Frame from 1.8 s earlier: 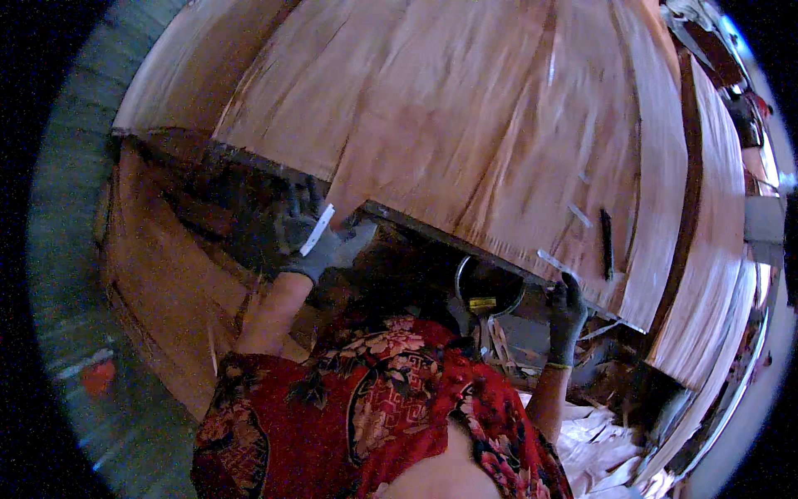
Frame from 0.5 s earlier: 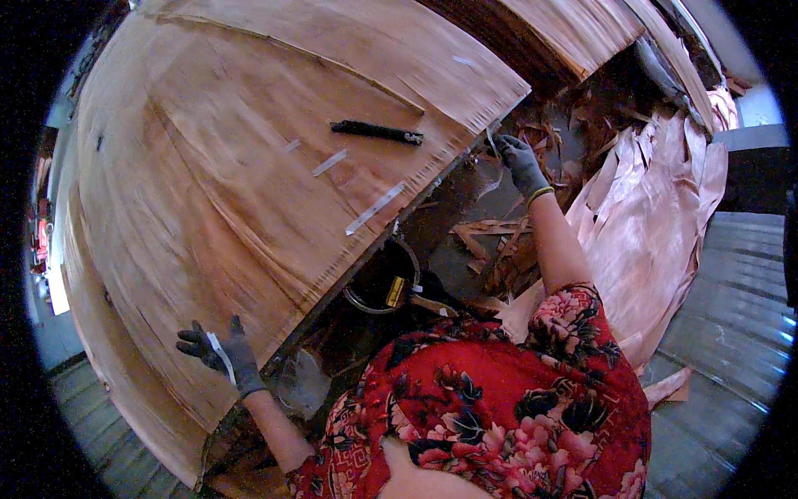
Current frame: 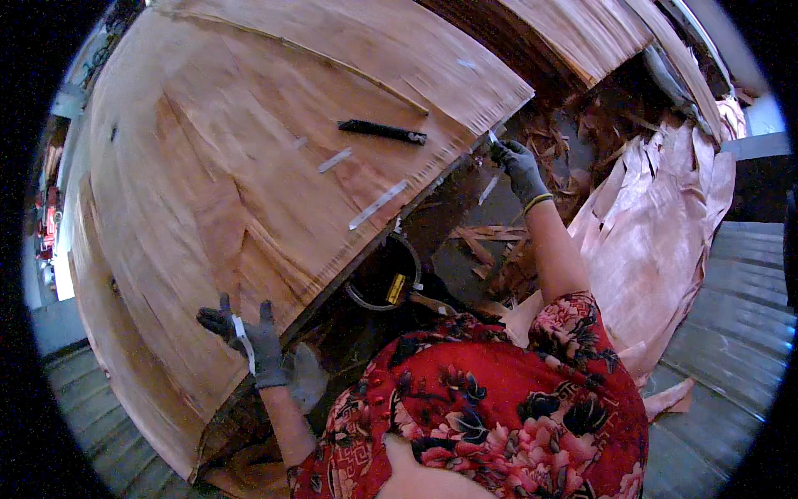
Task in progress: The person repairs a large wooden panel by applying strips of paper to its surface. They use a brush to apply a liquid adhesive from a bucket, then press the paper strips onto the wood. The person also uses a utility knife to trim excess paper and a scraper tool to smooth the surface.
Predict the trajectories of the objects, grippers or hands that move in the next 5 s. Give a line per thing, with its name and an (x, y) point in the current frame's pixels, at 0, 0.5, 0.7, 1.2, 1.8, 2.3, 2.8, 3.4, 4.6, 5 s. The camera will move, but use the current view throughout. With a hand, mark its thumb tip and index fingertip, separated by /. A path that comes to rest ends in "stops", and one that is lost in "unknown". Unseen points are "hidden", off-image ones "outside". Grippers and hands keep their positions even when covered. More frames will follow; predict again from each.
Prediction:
black utility knife: (382, 131) (382, 131) (382, 131) (382, 131) (388, 107) (198, 288) (197, 288) (171, 282) (115, 214) (115, 214)
white paper tape strip: (244, 343) (309, 288) (319, 310) (205, 437) (302, 481) (252, 445) (198, 422) (146, 366) (96, 217) (102, 200)
white paper tape strip: (495, 142) (378, 214) (355, 275) (245, 369) (299, 447) (245, 425) (200, 401) (147, 352) (100, 237) (115, 205)
left hand: (253, 308)/(218, 303) (365, 268)/(362, 247) (361, 286)/(365, 280) (220, 418)/(214, 414) (297, 472)/(295, 470) (245, 429)/(242, 428) (195, 407)/(192, 404) (147, 353)/(149, 352) (97, 218)/(101, 215) (115, 172)/(117, 177)
right hand: (496, 148)/(493, 143) (414, 234)/(400, 221) (381, 280)/(366, 273) (320, 288)/(308, 281) (395, 113)/(387, 94) (215, 270)/(208, 264) (222, 272)/(212, 267) (197, 271)/(189, 260) (100, 218)/(103, 217) (115, 187)/(118, 189)

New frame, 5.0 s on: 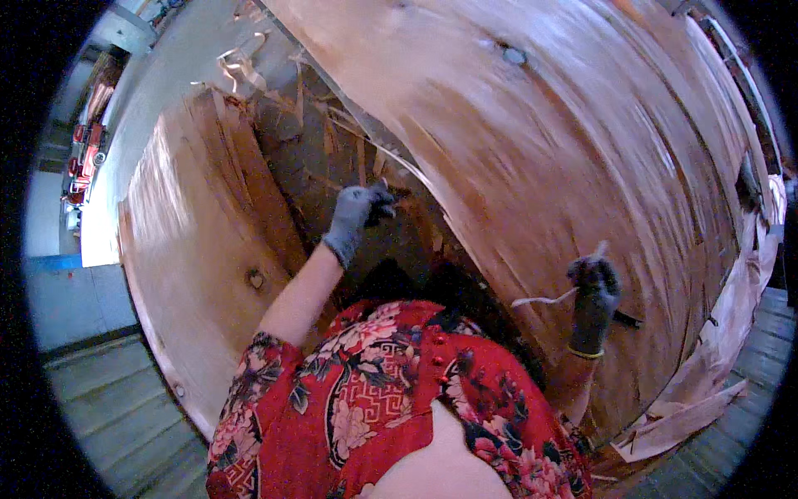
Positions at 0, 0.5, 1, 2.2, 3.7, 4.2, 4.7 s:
white paper tape strip: (402, 260) (379, 207) (363, 169) (405, 190) (400, 185) (425, 206) (385, 178)
white paper tape strip: (564, 294) (572, 279) (502, 221) (489, 199) (456, 164) (469, 164) (566, 230)
left hand: (381, 186)/(388, 199) (390, 143)/(390, 153) (400, 161)/(393, 157) (431, 167)/(422, 132) (446, 180)/(439, 133) (457, 199)/(461, 162) (426, 181)/(417, 129)
right hand: (594, 262)/(583, 265) (609, 247)/(600, 251) (503, 189)/(499, 194) (431, 132)/(446, 137) (466, 167)/(482, 172) (481, 172)/(483, 175) (580, 247)/(570, 222)

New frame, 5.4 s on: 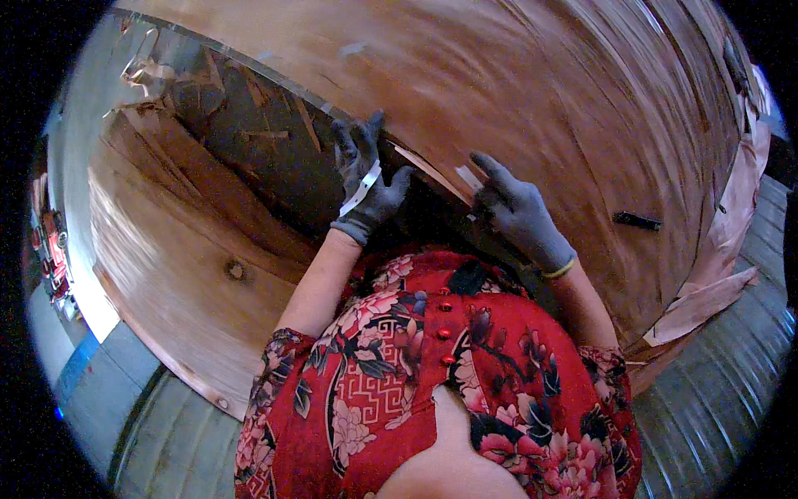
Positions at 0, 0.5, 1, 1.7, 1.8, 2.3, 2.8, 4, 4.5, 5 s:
white paper tape strip: (362, 188) (372, 196) (368, 185) (361, 194) (361, 205) (393, 219) (392, 218) outside outside outside
white paper tape strip: (469, 178) (447, 153) (432, 166) (417, 167) (416, 165) (478, 172) (536, 183) outside hidden hidden
left hand: (409, 166)/(378, 117) (410, 161)/(379, 121) (412, 150)/(366, 112) (394, 163)/(363, 120) (397, 174)/(360, 131) (427, 193)/(430, 165) (436, 205)/(433, 164) outside (458, 22)/(473, 18) (433, 73)/(473, 57)
right hand: (485, 194)/(479, 157) (467, 167)/(462, 125) (453, 178)/(446, 130) (431, 177)/(430, 124) (428, 174)/(433, 120) (449, 187)/(448, 140) (540, 198)/(552, 162) (595, 5)/outside outside outside

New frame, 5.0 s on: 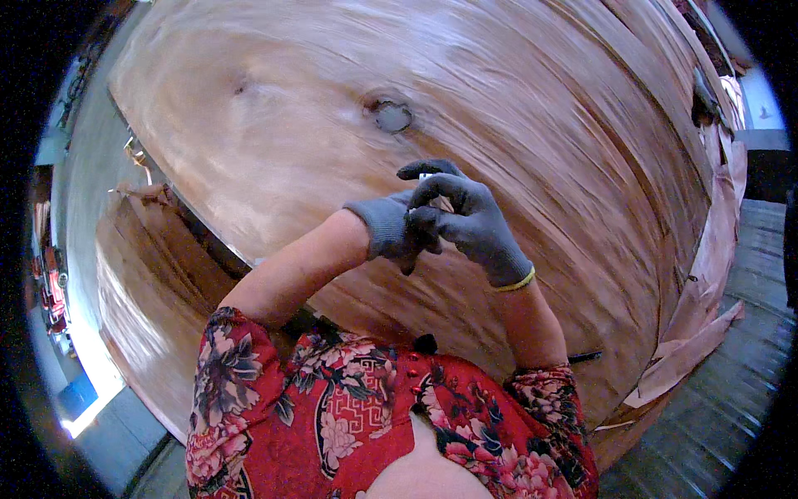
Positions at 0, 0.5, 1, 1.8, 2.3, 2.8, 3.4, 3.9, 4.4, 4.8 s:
white paper tape strip: (425, 177) (493, 165) (541, 159) (528, 160) (542, 145) (540, 170) (536, 160) (537, 159) (596, 188) (560, 189)
left hand: (413, 268)/(445, 248) (408, 286)/(430, 256) (429, 246)/(446, 203) (506, 155)/(526, 115) (505, 154)/(527, 127) (498, 165)/(512, 140) (504, 160)/(521, 128) (498, 161)/(521, 128) (507, 161)/(507, 106) (549, 200)/(559, 183)
right hand: (418, 216)/(415, 201) (550, 158)/(548, 128) (540, 148)/(538, 108) (520, 136)/(532, 122) (569, 145)/(568, 130) (592, 179)/(603, 166) (550, 170)/(551, 156) (558, 178)/(561, 175) (600, 196)/(598, 194) (573, 197)/(574, 195)

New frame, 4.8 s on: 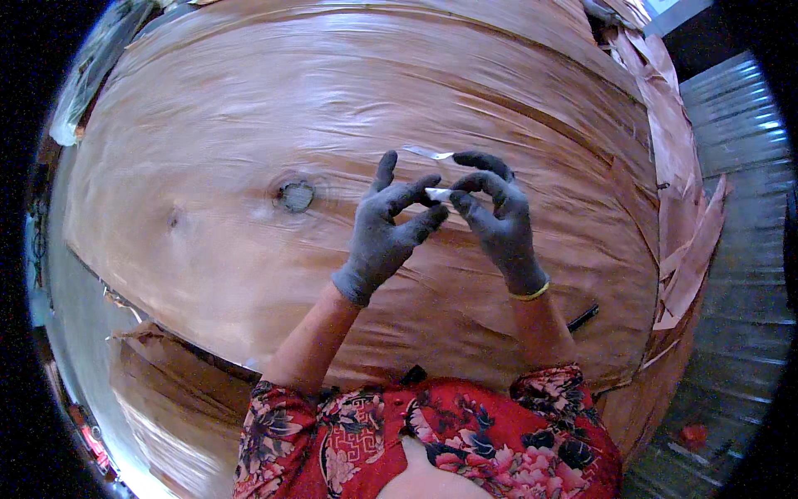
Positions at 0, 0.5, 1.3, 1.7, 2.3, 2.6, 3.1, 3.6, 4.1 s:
white paper tape strip: (439, 193) (405, 202) (407, 227) (415, 230) (438, 235) (425, 245) (434, 222) (425, 250) (398, 248)
left hand: (433, 211)/(437, 186) (367, 206)/(382, 203) (381, 222)/(381, 216) (378, 232)/(376, 214) (433, 246)/(429, 223) (403, 234)/(400, 232) (340, 207)/(345, 203) (406, 245)/(407, 243) (364, 220)/(376, 231)
right hand: (456, 196)/(458, 192) (461, 195)/(457, 177) (434, 241)/(433, 250) (454, 222)/(456, 218) (449, 239)/(454, 228) (448, 237)/(454, 231) (475, 228)/(478, 222) (445, 251)/(443, 240) (442, 268)/(439, 265)

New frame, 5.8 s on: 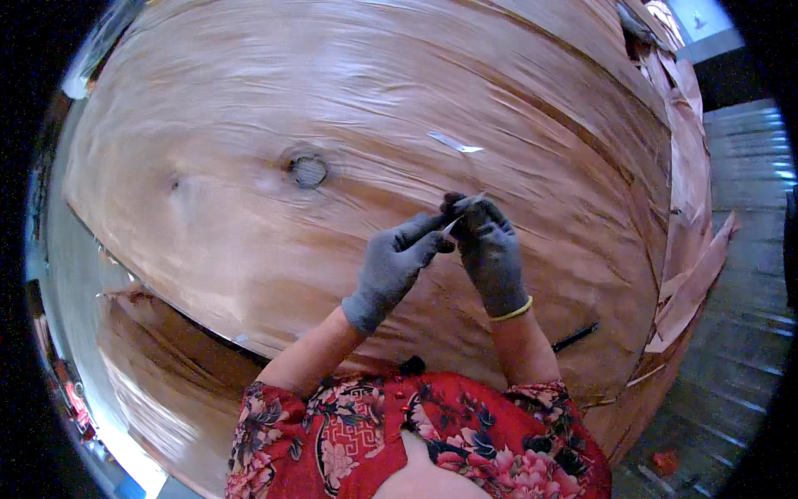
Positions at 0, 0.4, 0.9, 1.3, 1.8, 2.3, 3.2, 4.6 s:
black utility knife: (575, 337) (565, 327) (559, 320) (555, 317) (560, 284) (523, 333) (624, 210) (597, 345)
tapered wood veneer scrap: hidden hidden hidden hidden (612, 165) (612, 165) (612, 165) (542, 191)
left hand: (431, 234)/(437, 223) (304, 252)/(272, 225) (333, 254)/(308, 228) (310, 211)/(296, 188) (286, 170)/(275, 149) (313, 156)/(294, 134) (485, 226)/(495, 203) (542, 268)/(551, 246)
right hand: (473, 212)/(460, 200) (463, 99)/(449, 73) (526, 118)/(536, 95) (576, 303)/(578, 289) (569, 296)/(572, 294) (516, 330)/(520, 324) (621, 218)/(624, 213) (570, 303)/(567, 302)

